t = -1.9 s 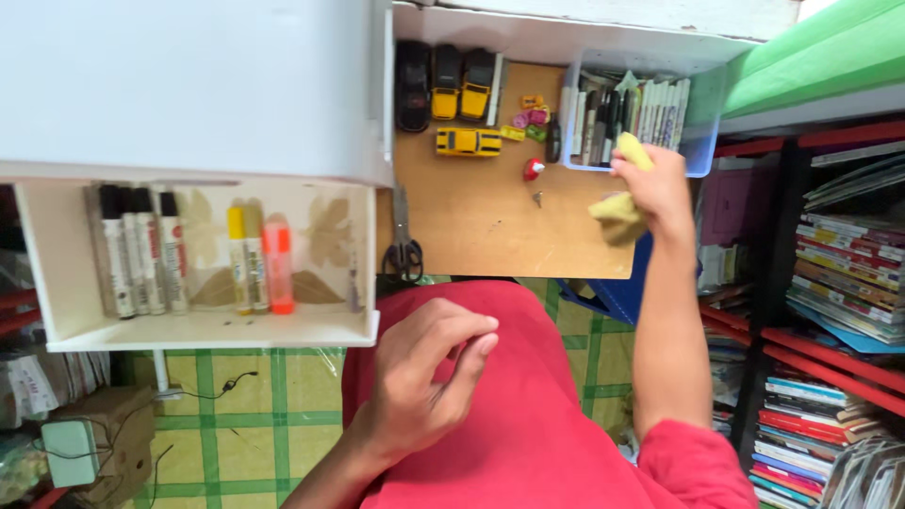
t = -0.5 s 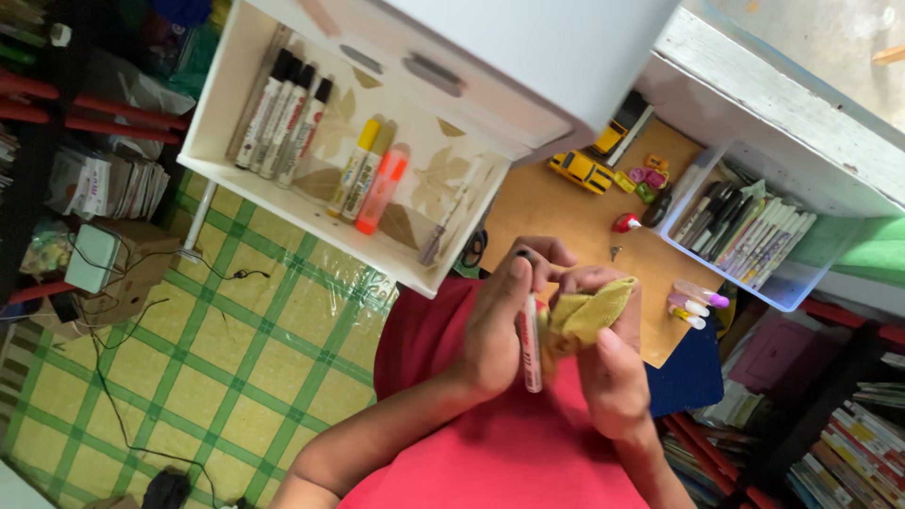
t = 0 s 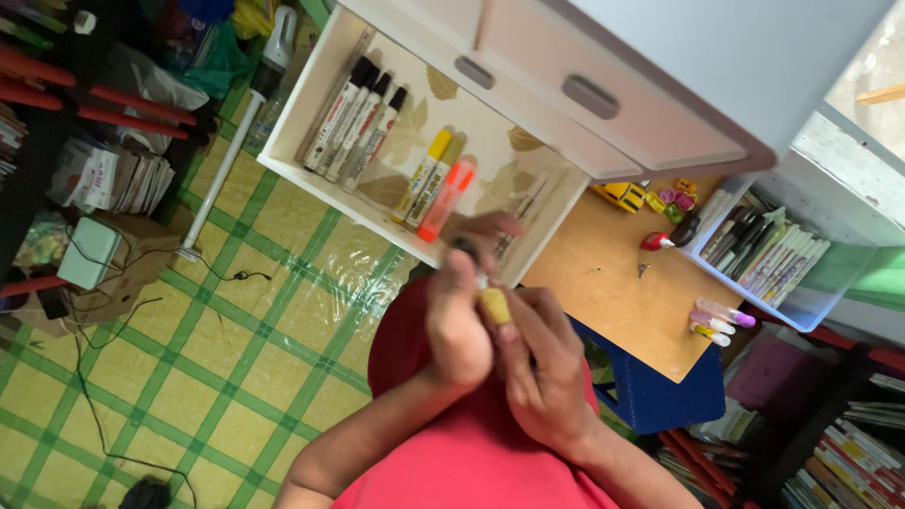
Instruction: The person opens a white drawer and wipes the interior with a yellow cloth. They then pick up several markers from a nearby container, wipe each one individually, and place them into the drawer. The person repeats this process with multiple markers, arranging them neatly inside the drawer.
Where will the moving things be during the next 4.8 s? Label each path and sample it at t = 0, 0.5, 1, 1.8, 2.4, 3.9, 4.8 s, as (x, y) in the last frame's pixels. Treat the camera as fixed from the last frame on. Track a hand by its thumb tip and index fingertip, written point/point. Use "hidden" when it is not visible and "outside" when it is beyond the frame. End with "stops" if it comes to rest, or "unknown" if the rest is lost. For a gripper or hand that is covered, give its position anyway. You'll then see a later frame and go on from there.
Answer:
yellow cloth: (493, 305) (442, 282) (413, 220) (378, 146) hidden (389, 164) (404, 191)
white marker with black cap: (478, 274) (425, 265) (383, 298) (250, 220) (248, 209) (269, 210) (331, 72)
left hand: (457, 253)/(496, 274) (394, 236)/(457, 234) (380, 209)/(403, 238) (248, 128)/(250, 141) (254, 121)/(255, 134) (272, 120)/(282, 130) (328, 54)/(332, 24)
right hand: (503, 321)/(499, 286) (438, 283)/(441, 282) (397, 302)/(394, 334) (372, 160)/(379, 132) (382, 153)/(362, 125) (383, 181)/(381, 155) (373, 116)/(374, 126)

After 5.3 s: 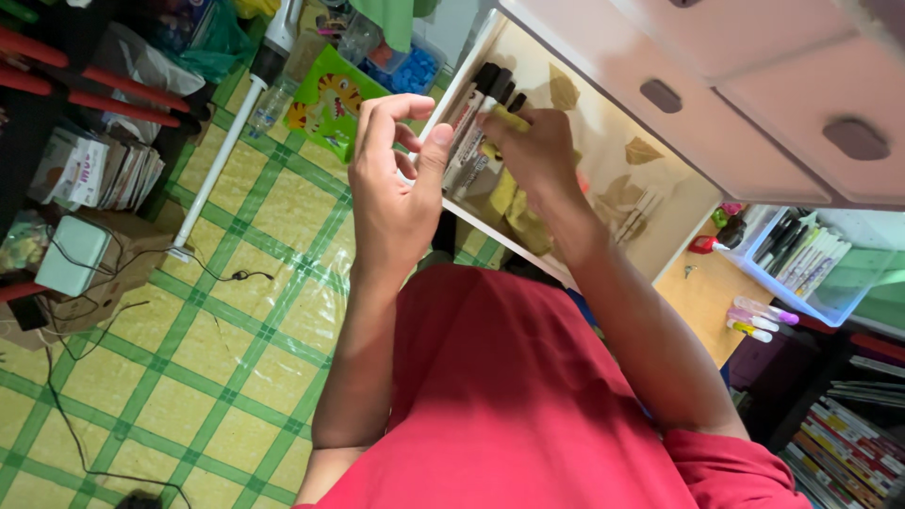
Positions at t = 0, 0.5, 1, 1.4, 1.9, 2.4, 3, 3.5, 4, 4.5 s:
yellow cloth: (515, 195) (520, 200) (522, 203) (520, 201) (517, 197) (524, 198) (518, 193) (556, 216) (611, 233) (785, 342)
left hand: (448, 124)/(434, 107) (454, 131)/(441, 117) (459, 137)/(447, 120) (460, 141)/(448, 126) (463, 149)/(449, 132) (461, 153)/(449, 137) (472, 157)/(459, 143) (504, 181)/(499, 166) (541, 214)/(545, 192) (760, 354)/(803, 320)
right hand: (486, 117)/(491, 137) (493, 139)/(493, 150) (496, 139)/(489, 147) (496, 135)/(490, 143) (496, 132)/(485, 146) (503, 134)/(492, 148) (499, 138)/(481, 145) (542, 161)/(543, 162) (600, 239)/(607, 220) (802, 362)/(791, 303)

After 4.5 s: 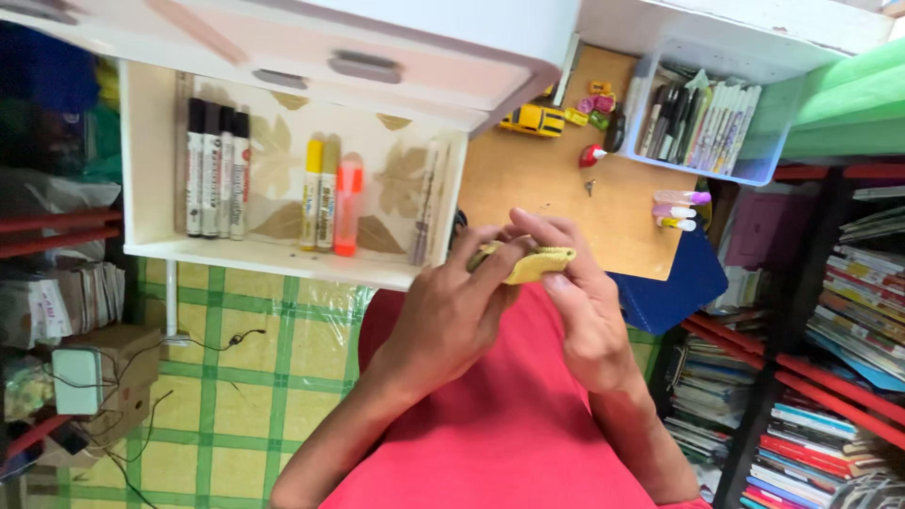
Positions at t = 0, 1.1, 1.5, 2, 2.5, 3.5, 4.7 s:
yellow cloth: (529, 263) (119, 321) (110, 307) (101, 307) (93, 304) (638, 280) (617, 189)
yellow-capped paint marker: (311, 194) (308, 190) (302, 187) (264, 179) (252, 176) (267, 176) (267, 176)
gold-capped paint marker: (328, 194) (325, 197) (319, 197) (281, 188) (270, 184) (286, 177) (286, 177)
left hand: (516, 283)/(529, 236) (102, 333)/(106, 313) (99, 318)/(92, 298) (91, 316)/(84, 299) (83, 315)/(76, 297) (601, 278)/(628, 262) (617, 196)/(609, 180)
right hand: (548, 278)/(525, 220) (322, 194)/(285, 194) (317, 197)/(282, 190) (282, 186)/(240, 180) (273, 186)/(232, 178) (713, 166)/(715, 158) (605, 229)/(600, 222)

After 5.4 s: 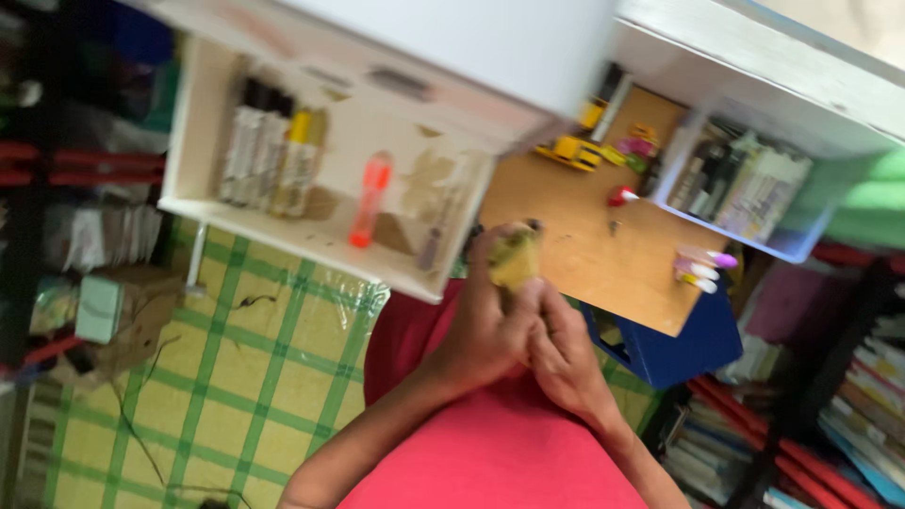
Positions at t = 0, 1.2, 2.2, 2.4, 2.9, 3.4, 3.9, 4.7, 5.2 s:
yellow cloth: (513, 260) (323, 238) (413, 312) (613, 309) (674, 214) (650, 194) (700, 201) (587, 294) (488, 323)
slim white marker with black cap: (530, 243) (284, 154) (276, 159) stops
white marker with blue cap: hidden hidden hidden hidden hidden hidden (698, 153) (540, 262) (466, 277)
left hand: (529, 283)/(513, 233) (251, 170)/(231, 139) (365, 231)/(344, 214) (485, 273)/(469, 261) (665, 316)/(659, 298) (680, 310)/(674, 289) (676, 294)/(662, 278) (577, 253)/(593, 237) (473, 261)/(481, 292)
right hand: (521, 312)/(509, 289) (275, 183)/(294, 167) (392, 270)/(402, 260) (621, 255)/(620, 246) (694, 183)/(696, 175) (668, 172)/(659, 176) (712, 163)/(710, 156) (574, 298)/(587, 263) (487, 319)/(470, 305)

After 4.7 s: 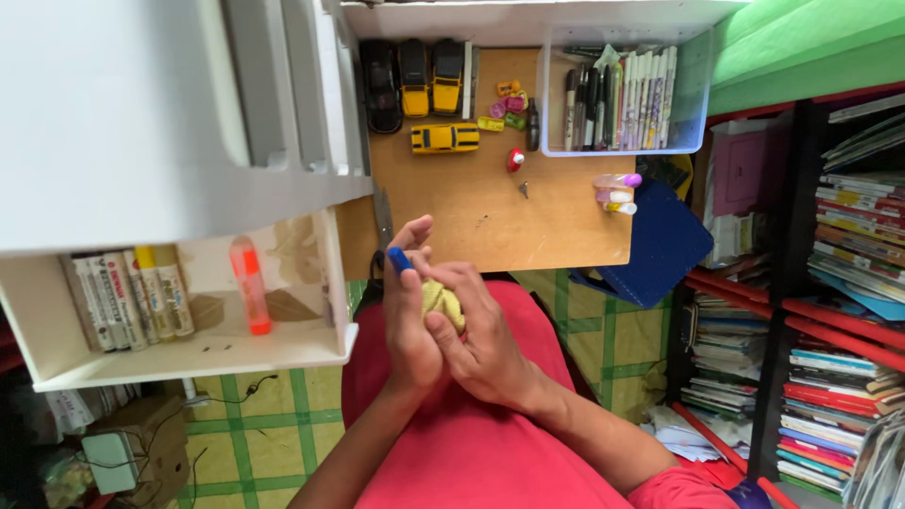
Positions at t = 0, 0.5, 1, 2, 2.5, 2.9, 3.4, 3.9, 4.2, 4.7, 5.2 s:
yellow cloth: (441, 303) (357, 376) (250, 421) (164, 370) (218, 349) (220, 347) (356, 329) (608, 206) (618, 125) (595, 98) (637, 89)
white marker with blue cap: (410, 277) (324, 340) (184, 421) (30, 312) (47, 296) (40, 303) (80, 317) stops
left hand: (406, 272)/(428, 242) (291, 338)/(326, 356) (129, 416)/(161, 411) (45, 316)/(5, 322) (53, 301)/(23, 298) (47, 315)/(21, 306) (217, 387)/(189, 382) (506, 328)/(494, 313) (556, 309)/(545, 285) (544, 296)/(531, 272) (557, 263)/(535, 237)
right hand: (429, 312)/(428, 272) (348, 377)/(339, 363) (228, 444)/(237, 422) (155, 385)/(156, 355) (205, 363)/(214, 334) (206, 360)/(219, 328) (349, 311)/(347, 326) (613, 179)/(620, 168) (615, 110)/(615, 92) (588, 92)/(594, 66) (622, 74)/(619, 62)

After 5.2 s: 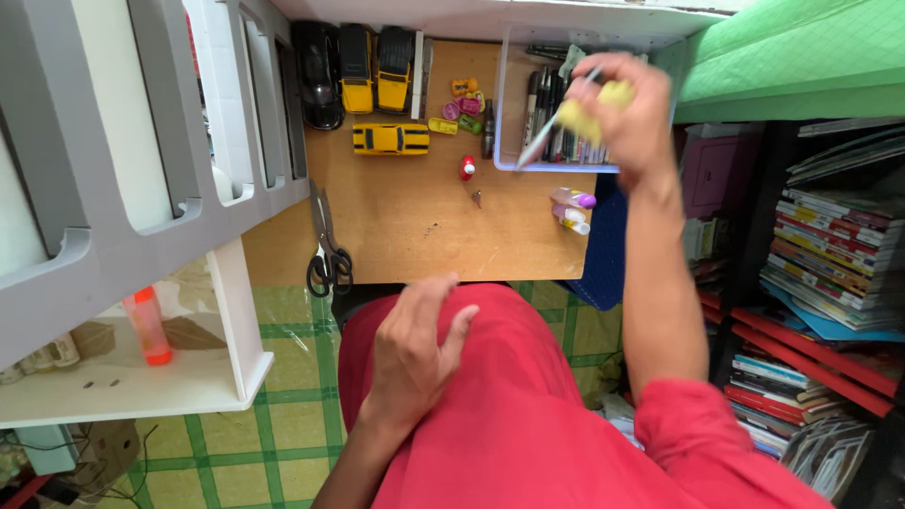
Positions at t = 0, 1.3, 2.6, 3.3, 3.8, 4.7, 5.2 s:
yellow cloth: (591, 110) (243, 417) outside outside (317, 384) (619, 232) (606, 209)
black marker with white label: (557, 120) (242, 346) (31, 301) (14, 301) stops
slim beige marker with dark cap: (530, 109) (530, 109) (530, 109) (530, 109) (530, 109) (530, 109) (556, 108)
left hand: (473, 307)/(451, 277) (158, 400)/(177, 379) outside outside outside (470, 409)/(470, 383) (475, 368)/(465, 342)
right hand: (575, 92)/(574, 77) (222, 419)/(216, 411) outside outside (293, 347)/(302, 356) (609, 194)/(607, 195) (558, 82)/(559, 56)

